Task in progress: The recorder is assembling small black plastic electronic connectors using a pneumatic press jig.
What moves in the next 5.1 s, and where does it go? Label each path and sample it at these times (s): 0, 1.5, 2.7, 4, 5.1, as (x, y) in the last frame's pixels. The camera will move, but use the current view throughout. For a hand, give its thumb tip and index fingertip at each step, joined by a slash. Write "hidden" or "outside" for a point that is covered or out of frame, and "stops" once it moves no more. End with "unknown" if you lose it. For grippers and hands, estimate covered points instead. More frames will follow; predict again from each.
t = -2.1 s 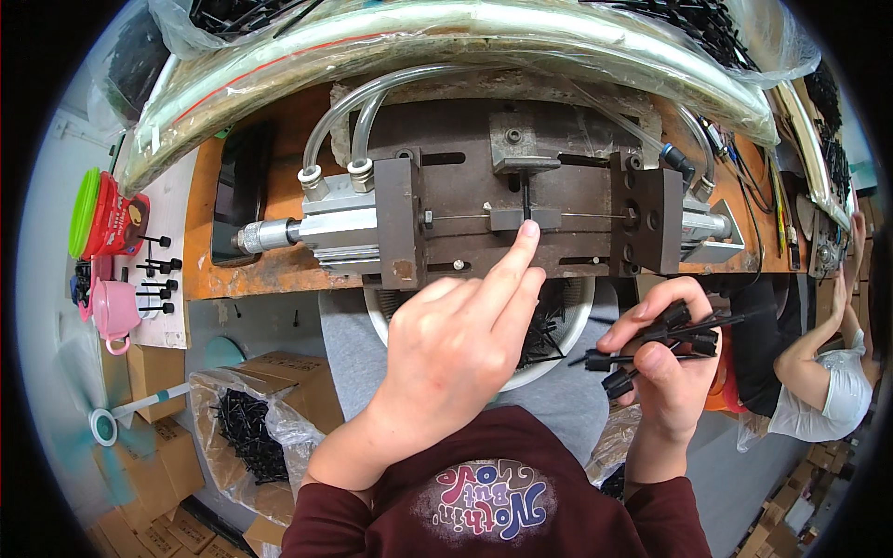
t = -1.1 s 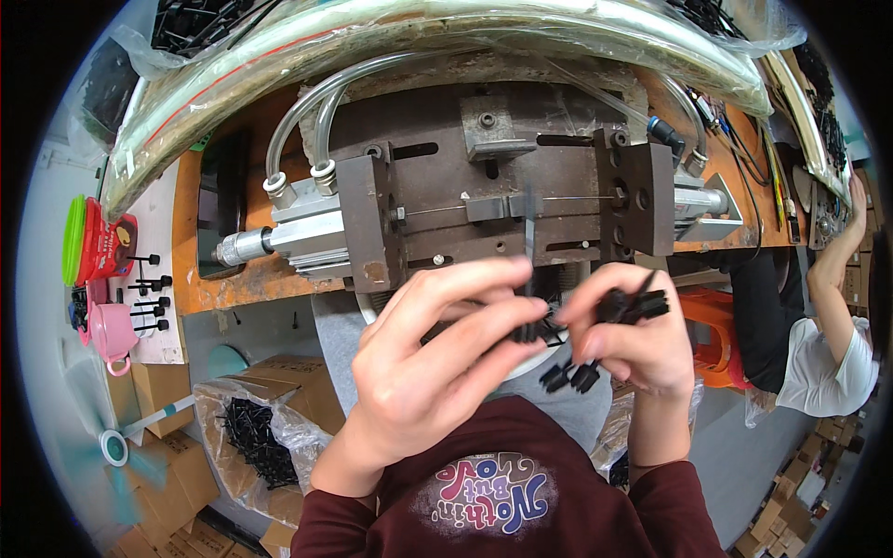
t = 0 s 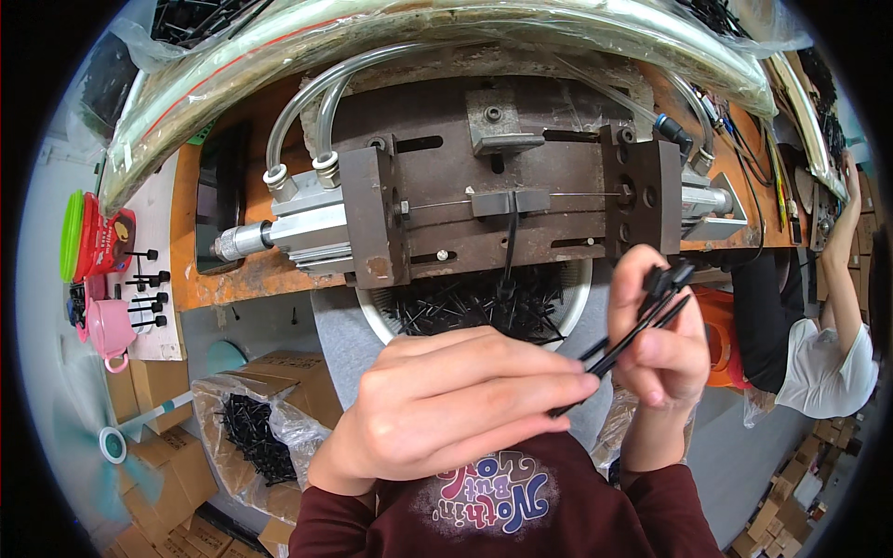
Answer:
bunch of black plastic connector pins: (653, 299) (647, 285) (645, 363) hidden hidden
black plastic connector pin: hidden (576, 312) (514, 218) hidden hidden
left hand: (563, 422)/(576, 375) (566, 388)/(586, 347) (553, 342)/(549, 294) (511, 367)/(514, 334) (529, 431)/(520, 384)
right hand: (637, 344)/(629, 289) (658, 271)/(625, 288) (614, 332)/(625, 297) (557, 309)/(556, 275) outside

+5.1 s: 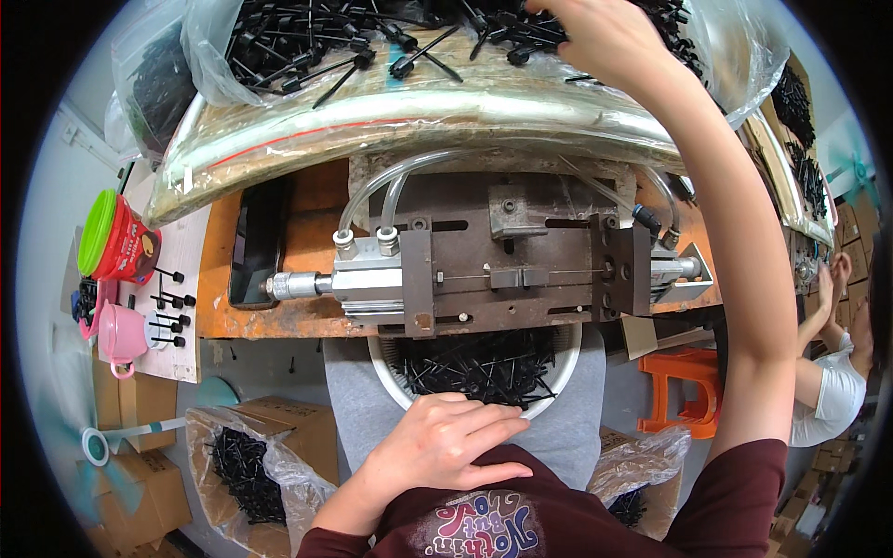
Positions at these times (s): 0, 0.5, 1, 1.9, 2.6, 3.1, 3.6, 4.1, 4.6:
bunch of black plastic connector pins: hidden (530, 45) (638, 46) (672, 313) (648, 366) (592, 389) (631, 371) (611, 363) (634, 351)
black plastic connector pin: hidden hidden hidden (516, 300) (524, 278) hidden hidden hidden hidden
black plastic connector pin: hidden hidden hidden hidden hidden (562, 348) (522, 282) (521, 284) hidden
left hand: (528, 467)/(521, 426) (519, 469)/(512, 434) (521, 423)/(524, 385) (521, 378)/(521, 350) (528, 360)/(530, 329) (550, 416)/(553, 367) (516, 354)/(525, 330) (547, 389)/(553, 350) (524, 380)/(534, 346)
right hand: (579, 37)/(555, 17) (540, 61)/(527, 38) (639, 37)/(621, 22) (652, 323)/(672, 271) (600, 380)/(633, 365) (569, 406)/(572, 380) (591, 375)/(610, 356) (584, 375)/(596, 356) (595, 358)/(619, 345)

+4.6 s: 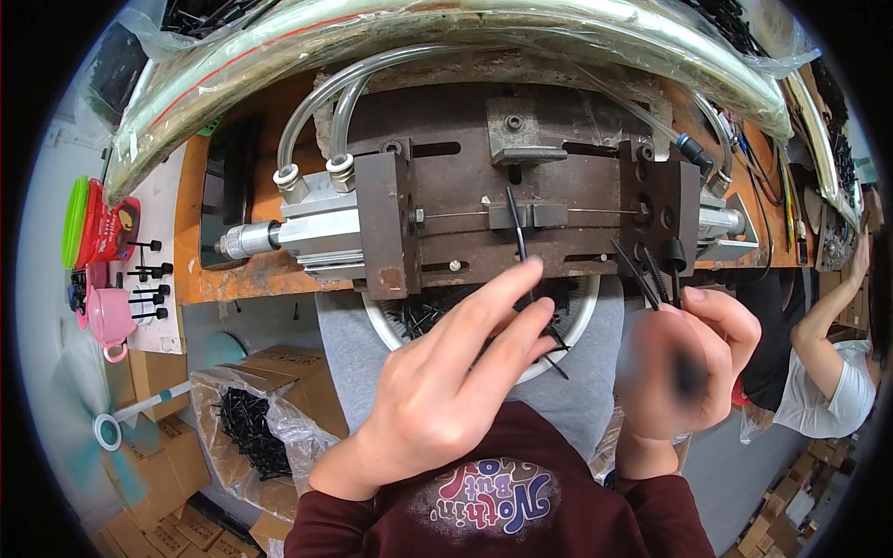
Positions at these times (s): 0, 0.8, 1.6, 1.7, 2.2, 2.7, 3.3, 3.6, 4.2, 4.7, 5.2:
bunch of black plastic connector pins: (670, 321) (655, 330) (699, 339) (706, 359) (662, 352) hidden hidden hidden hidden hidden hidden
black plastic connector pin: (522, 248) (531, 214) hidden hidden hidden hidden hidden hidden hidden hidden hidden
black plastic connector pin: hidden hidden (518, 239) (532, 225) (531, 226) hidden hidden hidden hidden hidden hidden
black plastic connector pin: hidden hidden hidden hidden hidden (535, 242) (533, 213) (539, 311) hidden hidden hidden
black plastic connector pin: hidden hidden hidden hidden hidden (665, 314) (664, 326) (567, 254) (531, 215) hidden hidden
left hand: (530, 345)/(544, 306) (525, 316)/(527, 286) (519, 343)/(519, 312) (521, 324)/(527, 296) (568, 375)/(564, 324) (523, 338)/(533, 301) (520, 311)/(529, 282) (507, 389)/(516, 365) (513, 423)/(509, 388) (502, 425)/(492, 405) (505, 434)/(488, 412)
right hand: (619, 322)/(653, 313) (686, 346)/(678, 325) (691, 355)/(718, 295) (677, 361)/(734, 324) (624, 350)/(685, 327) (627, 319)/(709, 287) (588, 397)/(661, 337) (548, 327)/(561, 303) (537, 313)/(537, 266) (696, 8)/outside outside

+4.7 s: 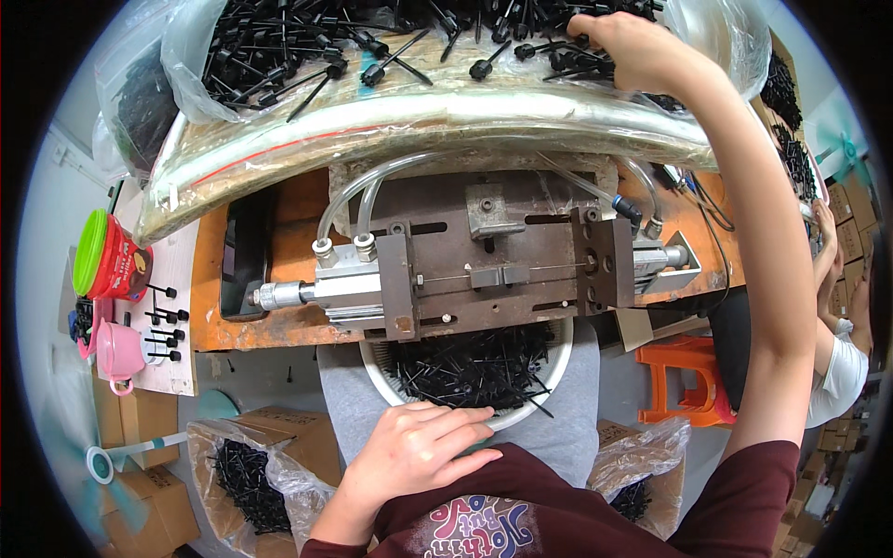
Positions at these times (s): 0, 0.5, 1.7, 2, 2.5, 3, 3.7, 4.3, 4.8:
bunch of black plastic connector pins: (579, 59) (537, 64) (589, 158) (588, 282) (630, 271) (637, 286) (616, 331) (668, 332) (598, 349)
black plastic connector pin: hidden hidden hidden (508, 334) (549, 380) (498, 283) (496, 291) hidden hidden
black plastic connector pin: hidden hidden hidden hidden hidden hidden (545, 370) (498, 284) (496, 289)
left hand: (491, 452)/(481, 435) (495, 460)/(478, 442) (471, 381)/(452, 336) (502, 385)/(535, 347) (520, 444)/(531, 424) (503, 357)/(503, 333) (530, 410)/(519, 356) (498, 359)/(503, 333) (544, 402)/(535, 356)
right hand: (630, 72)/(580, 32) (556, 61)/(519, 35) (585, 127)/(572, 128) (558, 283)/(556, 266) (636, 264)/(634, 244) (660, 281)/(655, 259) (619, 335)/(609, 316) (646, 332)/(670, 312) (566, 349)/(580, 324)

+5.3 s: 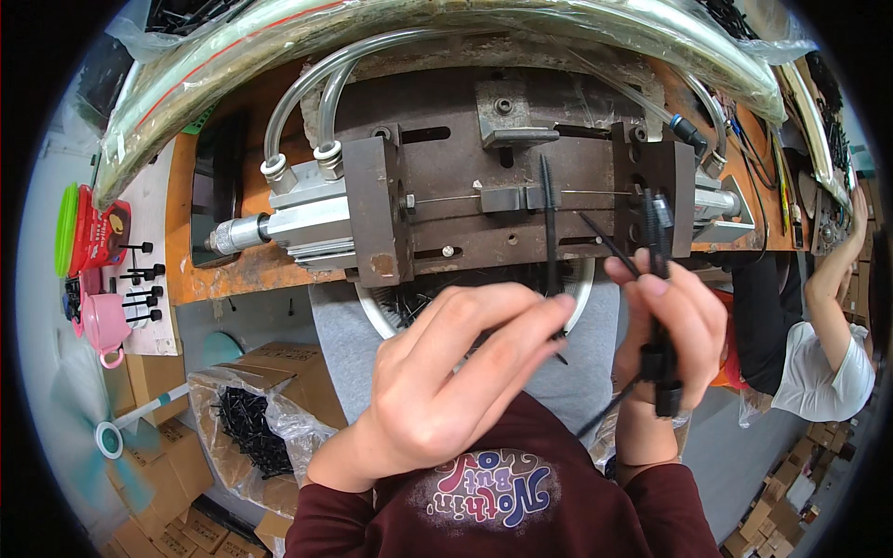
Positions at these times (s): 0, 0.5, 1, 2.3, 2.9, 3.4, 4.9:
bunch of black plastic connector pins: (656, 314) (694, 314) (658, 310) (649, 331) (638, 315) (671, 306) (682, 308)
black plastic connector pin: (551, 244) (523, 204) (522, 224) hidden hidden hidden hidden
black plastic connector pin: hidden hidden hidden hidden (600, 350) (525, 204) hidden
left hand: (539, 351)/(553, 302) (516, 298)/(524, 265) (606, 417)/(627, 353) (562, 360)/(573, 316) (550, 399)/(575, 367) (509, 304)/(519, 274) (505, 324)/(522, 301)
right hand: (606, 296)/(638, 278) (642, 291)/(678, 275) (604, 297)/(641, 264) (626, 296)/(649, 280) (602, 287)/(626, 251) (643, 304)/(674, 266) (668, 289)/(702, 249)

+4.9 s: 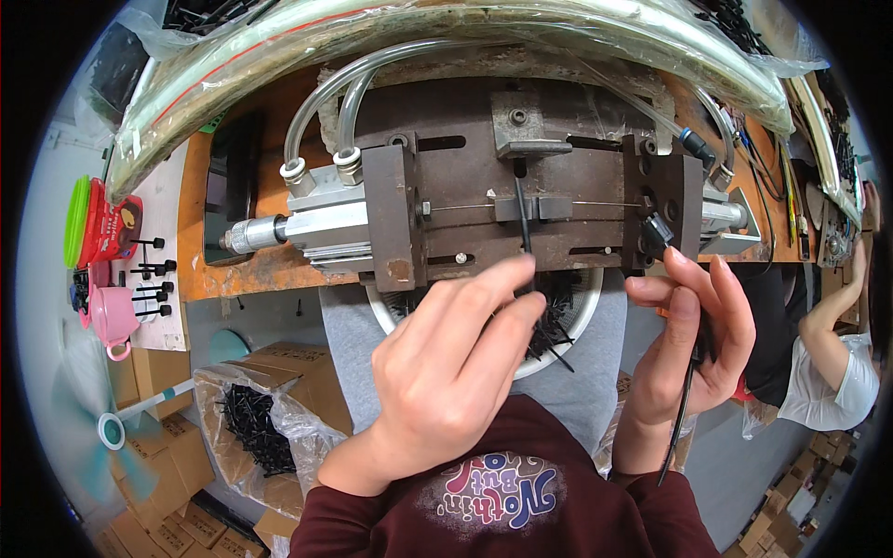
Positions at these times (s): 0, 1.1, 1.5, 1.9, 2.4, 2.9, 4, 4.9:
black plastic connector pin: (525, 237) (534, 254) hidden hidden hidden hidden hidden hidden
black plastic connector pin: hidden (597, 352) (536, 216) (533, 214) hidden hidden hidden hidden
black plastic connector pin: hidden (713, 384) (707, 335) (676, 342) (625, 313) (531, 226) (539, 243) hidden
left hand: (513, 331)/(531, 309) (553, 412)/(580, 379) (528, 310)/(534, 280) (534, 313)/(540, 283) (577, 411)/(595, 392) (519, 320)/(536, 286) (536, 347)/(544, 323) (450, 379)/(455, 367)
right hand: (673, 299)/(707, 261) (674, 300)/(669, 229) (747, 319)/(670, 310) (702, 315)/(593, 338) (614, 326)/(520, 328) (621, 331)/(564, 299) unknown

